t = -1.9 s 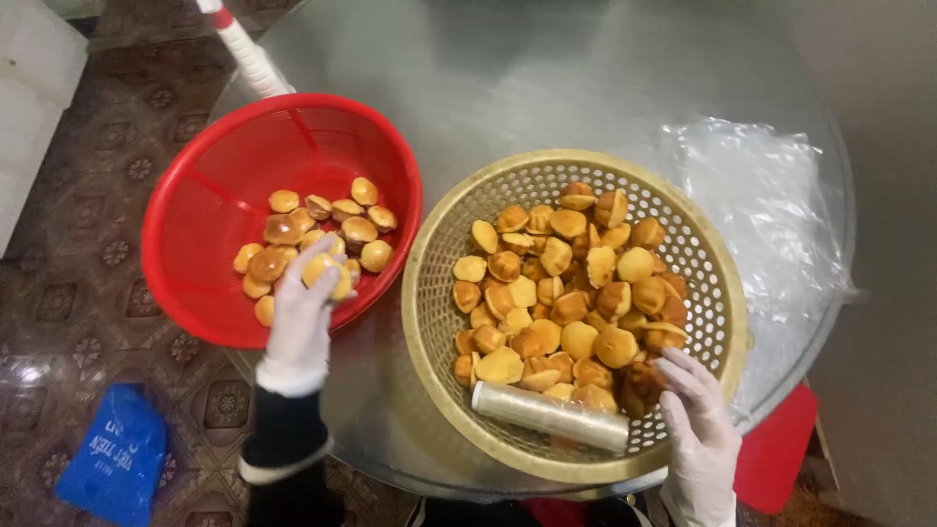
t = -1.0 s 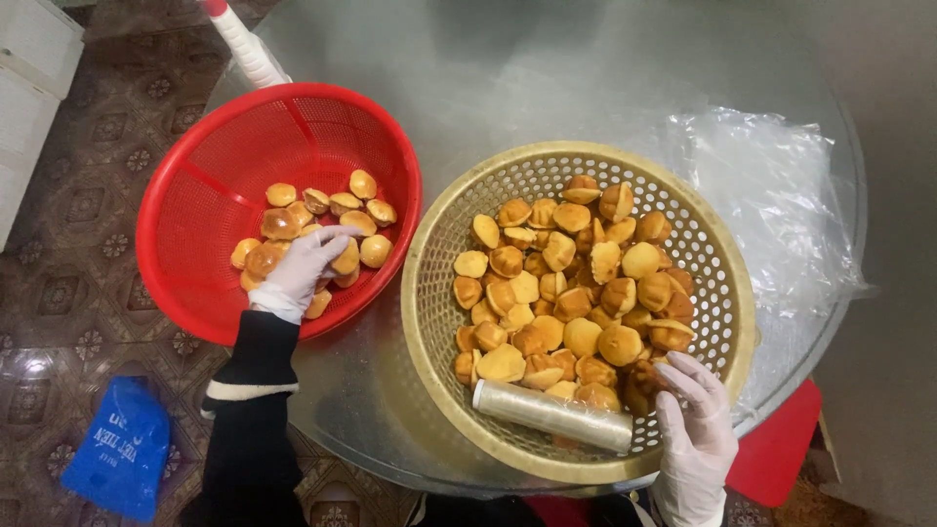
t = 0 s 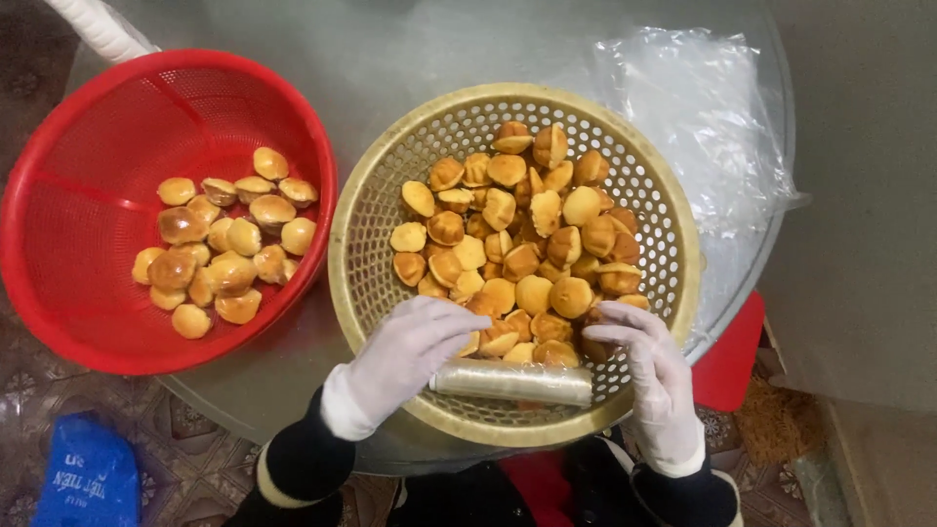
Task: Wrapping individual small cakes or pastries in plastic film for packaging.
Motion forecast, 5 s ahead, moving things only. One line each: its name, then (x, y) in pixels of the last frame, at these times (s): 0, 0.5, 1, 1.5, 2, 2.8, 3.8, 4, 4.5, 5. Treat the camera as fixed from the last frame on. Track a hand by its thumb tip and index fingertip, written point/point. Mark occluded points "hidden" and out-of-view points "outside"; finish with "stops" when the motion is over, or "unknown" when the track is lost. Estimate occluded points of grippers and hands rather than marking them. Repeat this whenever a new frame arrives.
small golden cake: (445, 266) (445, 266) (445, 266) (445, 266) (445, 266) (446, 273) (499, 342) (516, 363) (527, 377) (524, 378)
left hand: (467, 340)/(485, 319) (507, 372)/(524, 347) (456, 361)/(450, 375) (462, 365)/(461, 368) (466, 428)/(467, 421) (425, 278)/(475, 261) (476, 308)/(546, 314) (451, 296)/(537, 319) (412, 360)/(529, 334) (526, 387)/(541, 346)
right hand: (638, 347)/(594, 336) (565, 370)/(561, 362) (573, 355)/(560, 364) (571, 356)/(560, 361) (570, 390)/(557, 386) (516, 456)/(512, 438) (514, 387)/(499, 368) (508, 362)/(500, 342) (495, 324)/(491, 310) (509, 270)/(479, 238)

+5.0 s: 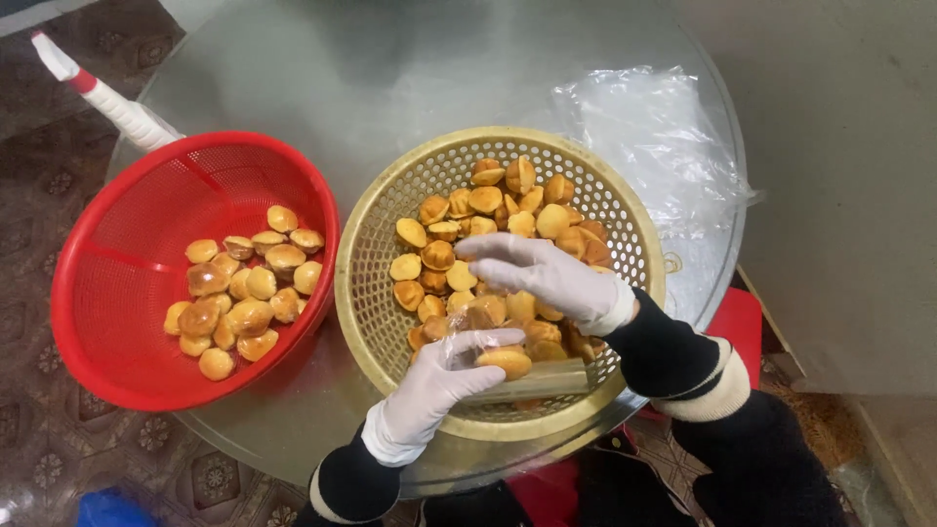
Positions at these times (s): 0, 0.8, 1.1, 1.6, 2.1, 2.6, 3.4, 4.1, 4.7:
small golden cake: (504, 363) (498, 348) (496, 341) (503, 348) (505, 358) (503, 346) (505, 340) (499, 311) (504, 322)
left hand: (506, 371)/(519, 338) (500, 359)/(511, 324) (497, 347)/(503, 310) (477, 334)/(496, 315) (482, 332)/(489, 317) (434, 296)/(439, 272) (485, 325)/(503, 303) (508, 316)/(513, 269) (524, 329)/(527, 284)
right hand: (477, 269)/(454, 250) (530, 324)/(516, 276) (585, 314)/(580, 283) (506, 371)/(503, 324) (502, 389)/(491, 333) (504, 374)/(491, 324) (506, 371)/(497, 319) (536, 350)/(523, 284) (520, 337)/(522, 320)

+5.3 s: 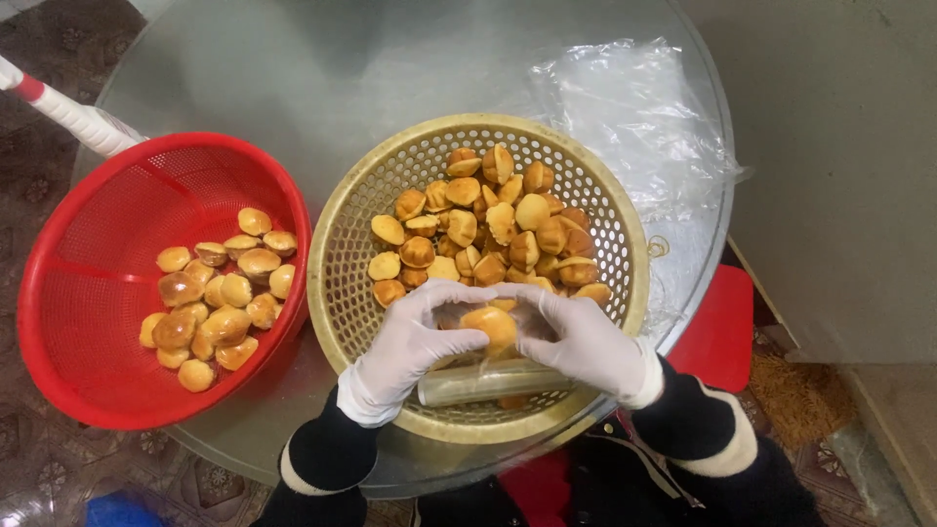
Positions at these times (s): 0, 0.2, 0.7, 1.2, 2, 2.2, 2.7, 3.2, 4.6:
small golden cake: (489, 329) (506, 334) (504, 326) (478, 314) hidden hidden hidden (492, 339) (611, 314)
left hand: (494, 341)/(485, 289) (514, 356)/(492, 296) (491, 382)/(475, 319) (467, 354)/(464, 343) (470, 356)/(469, 350) (467, 357)/(465, 354) (464, 363)/(468, 359) (469, 365)/(473, 361) (499, 372)/(499, 362)
right hand: (517, 345)/(492, 294) (485, 371)/(473, 278) (488, 358)/(484, 314) (461, 352)/(458, 329) (458, 366)/(466, 343) (455, 365)/(466, 344) (465, 360)/(469, 360) (478, 372)/(469, 374) (577, 299)/(575, 298)

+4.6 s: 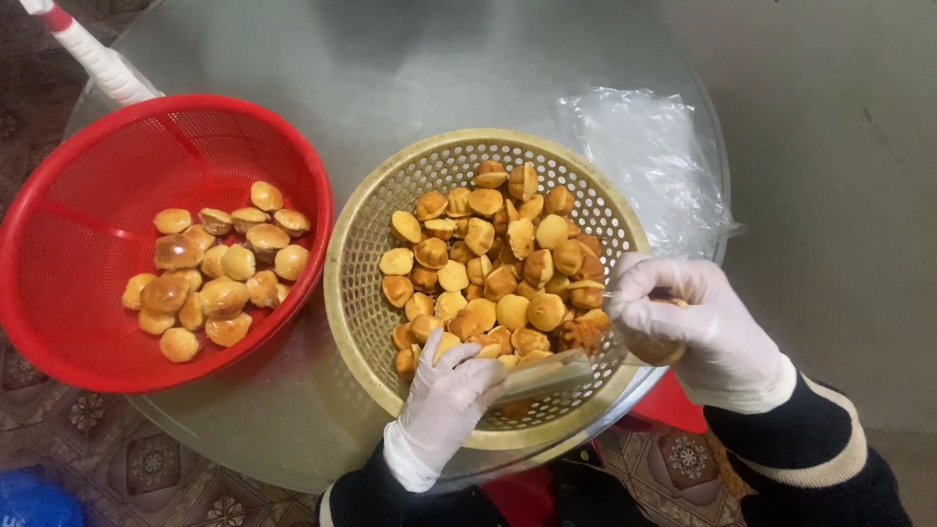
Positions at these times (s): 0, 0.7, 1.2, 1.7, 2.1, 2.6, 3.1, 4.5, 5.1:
small golden cake: (654, 334) (747, 319) (617, 300) (558, 293) (541, 310) (529, 312) (526, 316) (448, 305) (494, 352)
left hand: (504, 381)/(506, 371) (494, 386)/(507, 378) (441, 347)/(445, 333) (542, 363)/(487, 279) (518, 307)/(484, 248) (505, 297)/(501, 283) (515, 293)/(507, 254) (449, 324)/(441, 273) (493, 366)/(484, 321)
right hand: (623, 316)/(619, 315) (729, 274)/(725, 282) (582, 262)/(589, 268) (527, 251)/(533, 259) (516, 247)/(489, 264) (509, 255)/(490, 249) (493, 270)/(480, 243) (514, 333)/(504, 300) (544, 309)/(540, 316)

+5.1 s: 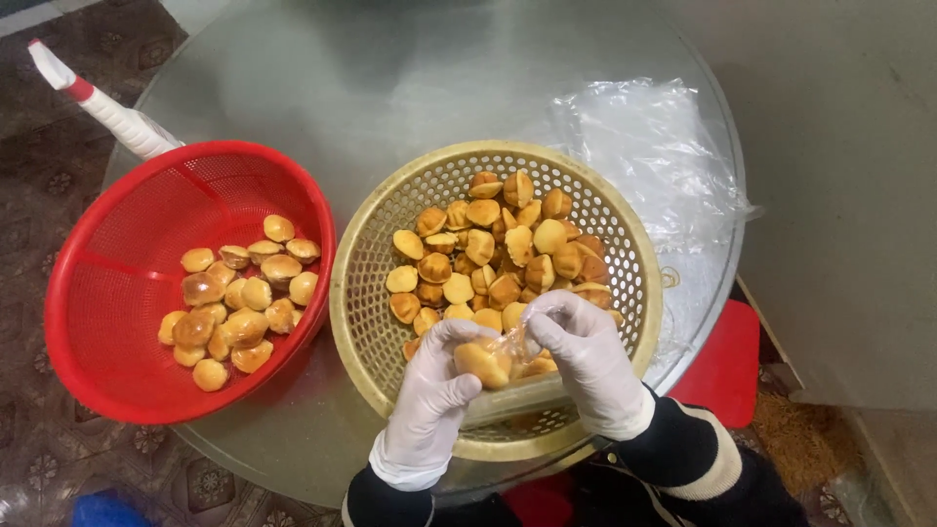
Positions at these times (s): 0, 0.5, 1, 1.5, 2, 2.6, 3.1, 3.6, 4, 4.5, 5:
small golden cake: (480, 363) (503, 388) (501, 387) (462, 339) (464, 340) (463, 336) (477, 341) (487, 356) (463, 336) (252, 314) (270, 331)
left hand: (478, 378)/(472, 332) (508, 421)/(510, 358) (511, 419)/(516, 365) (462, 359)/(454, 308) (474, 356)/(444, 314) (470, 350)/(444, 299) (486, 351)/(469, 312) (506, 394)/(478, 324) (466, 360)/(458, 305) (262, 313)/(251, 286) (281, 332)/(272, 311)
right hand: (527, 318)/(525, 324) (495, 353)/(500, 352) (492, 362)/(473, 323) (502, 368)/(494, 308) (497, 349)/(497, 338) (529, 339)/(512, 300) (490, 370)/(490, 319) (506, 343)/(491, 335) (506, 373)/(490, 312) (630, 318)/(611, 286) (608, 327)/(591, 318)

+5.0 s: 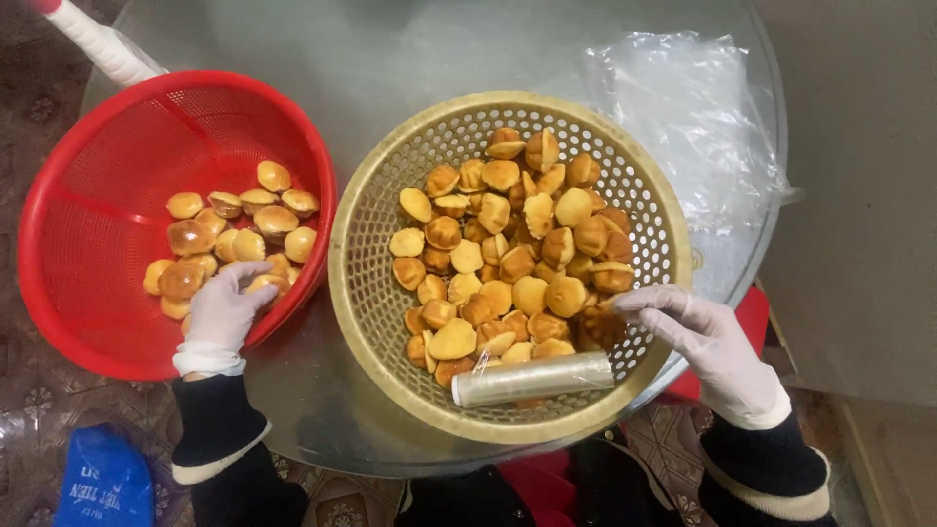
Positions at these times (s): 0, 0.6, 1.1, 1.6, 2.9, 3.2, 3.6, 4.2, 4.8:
small pale yellow cake: (574, 206) (574, 206) (574, 206) (574, 206) (578, 202) (577, 208) (508, 307) (515, 337) (522, 352)
roll of plastic film: (531, 381) (531, 381) (526, 376) (524, 382) (520, 392) (521, 397) (523, 386) stops
left hand: (277, 288)/(267, 265) (503, 354)/(504, 314) (488, 368)/(490, 335) (488, 403)/(487, 382) (582, 201)/(572, 198) (581, 220)/(591, 193) (490, 275)/(522, 265) (447, 280)/(518, 283) (539, 406)/(545, 319)
right hand: (637, 313)/(618, 301) (604, 312)/(583, 304) (555, 389)/(544, 372) (576, 386)/(555, 372) (510, 448)/(503, 428) (513, 440)/(505, 421) (496, 368)/(497, 362) (493, 321)/(488, 316) (489, 309)/(487, 305)

